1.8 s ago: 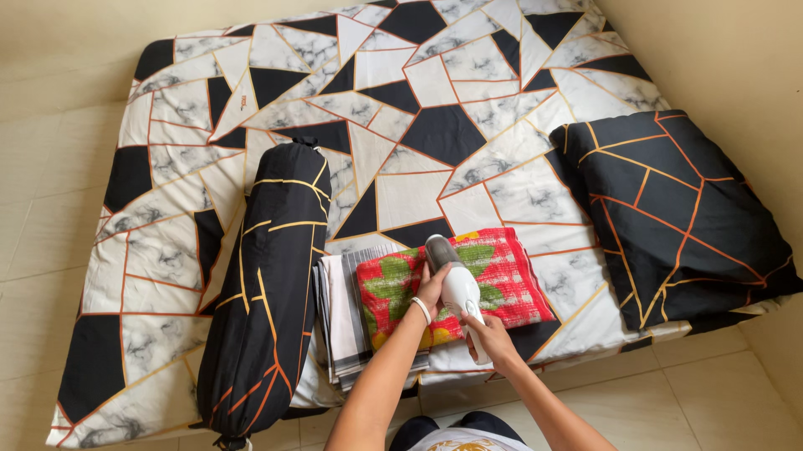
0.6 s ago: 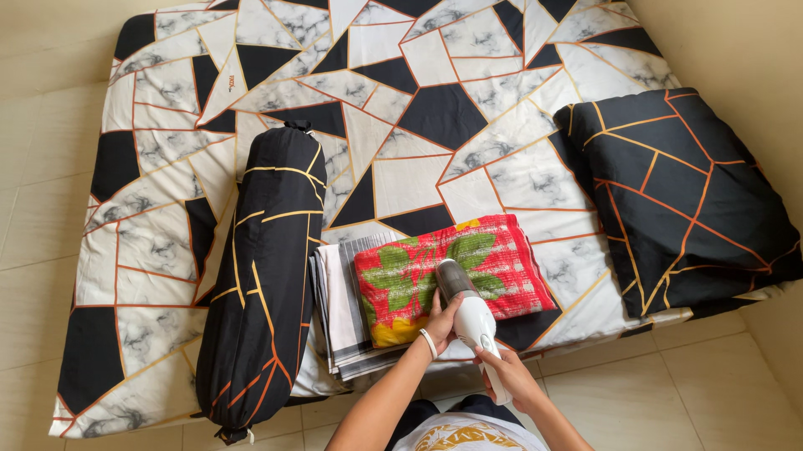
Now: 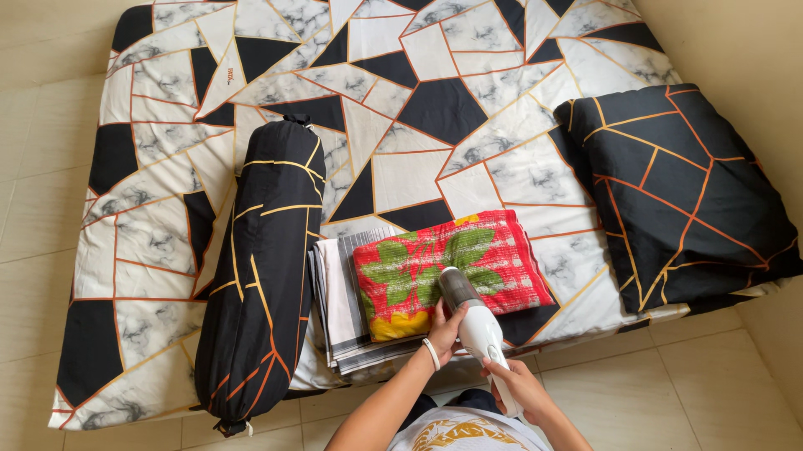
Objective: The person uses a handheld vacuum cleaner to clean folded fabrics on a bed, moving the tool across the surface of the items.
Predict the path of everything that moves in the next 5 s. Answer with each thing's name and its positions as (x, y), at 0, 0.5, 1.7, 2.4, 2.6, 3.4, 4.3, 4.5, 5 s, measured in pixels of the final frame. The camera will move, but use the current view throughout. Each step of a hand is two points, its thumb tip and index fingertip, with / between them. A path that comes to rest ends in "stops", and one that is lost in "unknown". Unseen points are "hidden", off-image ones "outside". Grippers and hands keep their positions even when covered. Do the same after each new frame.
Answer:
white handheld vacuum cleaner: (479, 331) (486, 347) (482, 275) (476, 276) (478, 286) (482, 305) (488, 322) (490, 327) (495, 340)
left hand: (465, 304)/(444, 296) (471, 319)/(450, 311) (474, 252)/(453, 241) (468, 251)/(447, 244) (470, 259)/(450, 251) (472, 278)/(452, 269) (477, 295)/(456, 286) (478, 299)/(458, 290) (483, 313)/(463, 303)
right hand: (487, 358)/(485, 377) (494, 374)/(493, 394) (486, 306)/(481, 320) (480, 300)/(478, 317) (482, 309)/(479, 326) (484, 330)/(483, 349) (492, 349)/(490, 367) (494, 355)/(494, 374) (501, 370)/(500, 390)

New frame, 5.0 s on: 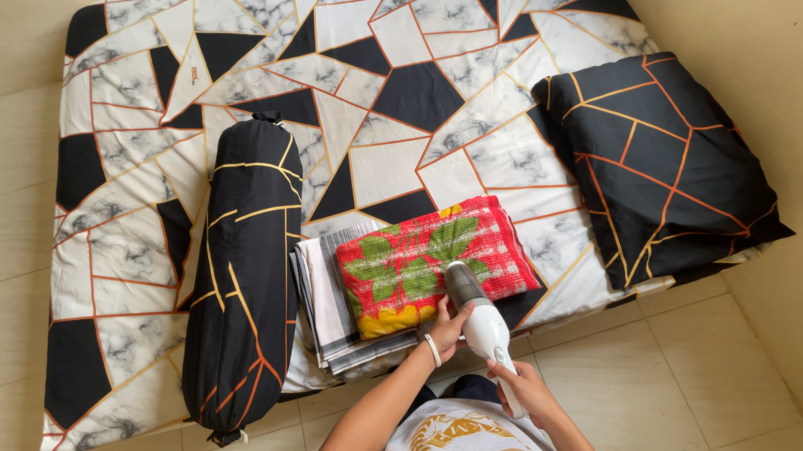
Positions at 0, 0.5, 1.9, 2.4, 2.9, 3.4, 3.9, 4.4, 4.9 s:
white handheld vacuum cleaner: (484, 330) (489, 342) (481, 251) (481, 255) (484, 268) (487, 276) (490, 281) (495, 288) (497, 299)
left hand: (471, 304)/(451, 293) (473, 316)/(453, 305) (470, 227)/(451, 220) (470, 231)/(450, 227) (473, 244)/(451, 239) (475, 250)/(454, 246) (478, 257)/(456, 252) (481, 264)/(460, 258) (486, 275)/(464, 268)
right hand: (491, 360)/(491, 380) (497, 376)/(497, 395) (489, 278)/(485, 292) (487, 277)/(486, 292) (490, 290)/(490, 308) (491, 300)/(493, 318) (494, 307)/(495, 324) (499, 315)/(499, 333) (503, 328)/(503, 345)

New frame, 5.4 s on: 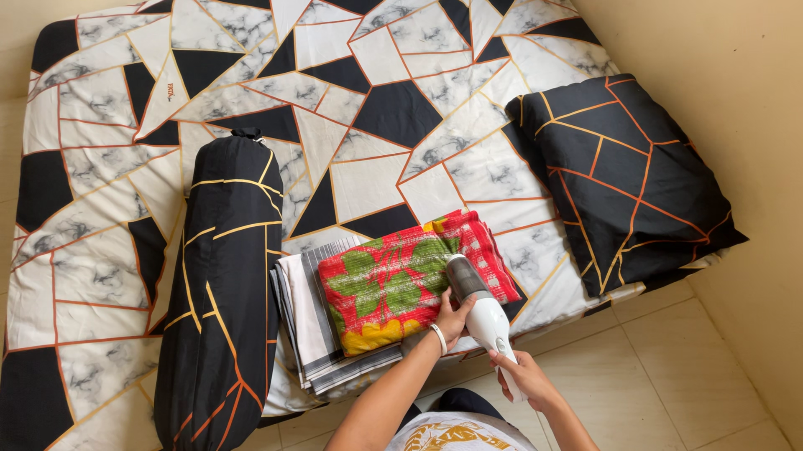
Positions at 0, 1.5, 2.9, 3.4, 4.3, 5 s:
white handheld vacuum cleaner: (487, 321) (501, 345) (496, 282) (501, 296) (516, 316) (527, 340)
left hand: (473, 295)/(450, 287) (483, 317)/(463, 308) (481, 261)/(461, 253) (487, 272)/(467, 264) (501, 290)/(479, 282) (513, 313)/(491, 300)
right hand: (492, 350)/(494, 368) (509, 379)/(511, 397) (502, 309)/(500, 326) (508, 321)/(505, 339) (524, 344)/(521, 361) (535, 370)/(530, 387)

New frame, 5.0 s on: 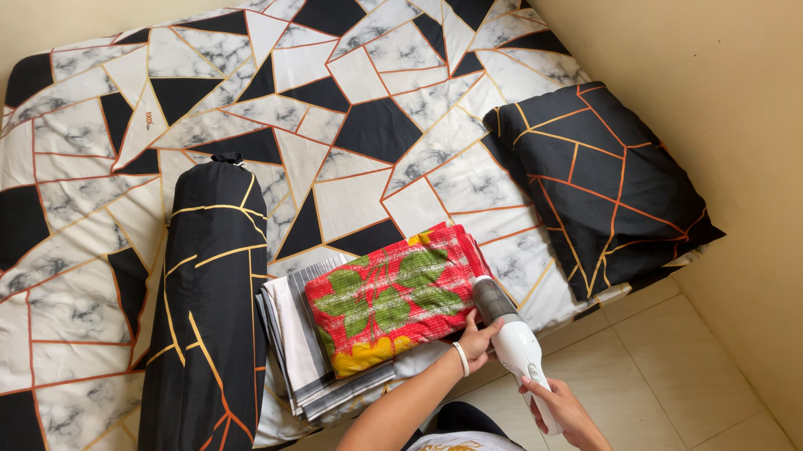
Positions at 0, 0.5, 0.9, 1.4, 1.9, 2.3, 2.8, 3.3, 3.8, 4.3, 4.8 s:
white handheld vacuum cleaner: (516, 347) (526, 370) (541, 353) (515, 268) (493, 266) (474, 273) (446, 287) stops
folded red floral cloth: (395, 297) (395, 297) (395, 297) (395, 297) (395, 297) (390, 299) (393, 298) (392, 295) (363, 202) (271, 125) (320, 207)
left hand: (502, 320)/(480, 308) (512, 344)/(485, 333) (504, 353)/(486, 339) (373, 338)/(365, 329) (332, 350)/(310, 350) (346, 343)/(323, 348) (381, 333)/(341, 336) (329, 388)/(337, 397) (321, 371)/(323, 397) (315, 372)/(324, 384) (321, 373)/(321, 383)
right hand: (525, 377)/(522, 394) (537, 405)/(534, 424) (550, 402)/(554, 415) (520, 313)/(532, 312) (503, 301)/(521, 297) (507, 296)/(534, 279) (396, 334)/(378, 359) (412, 308)/(410, 304) (408, 145)/(399, 143) (343, 135)/(335, 133) (374, 269)/(381, 278)

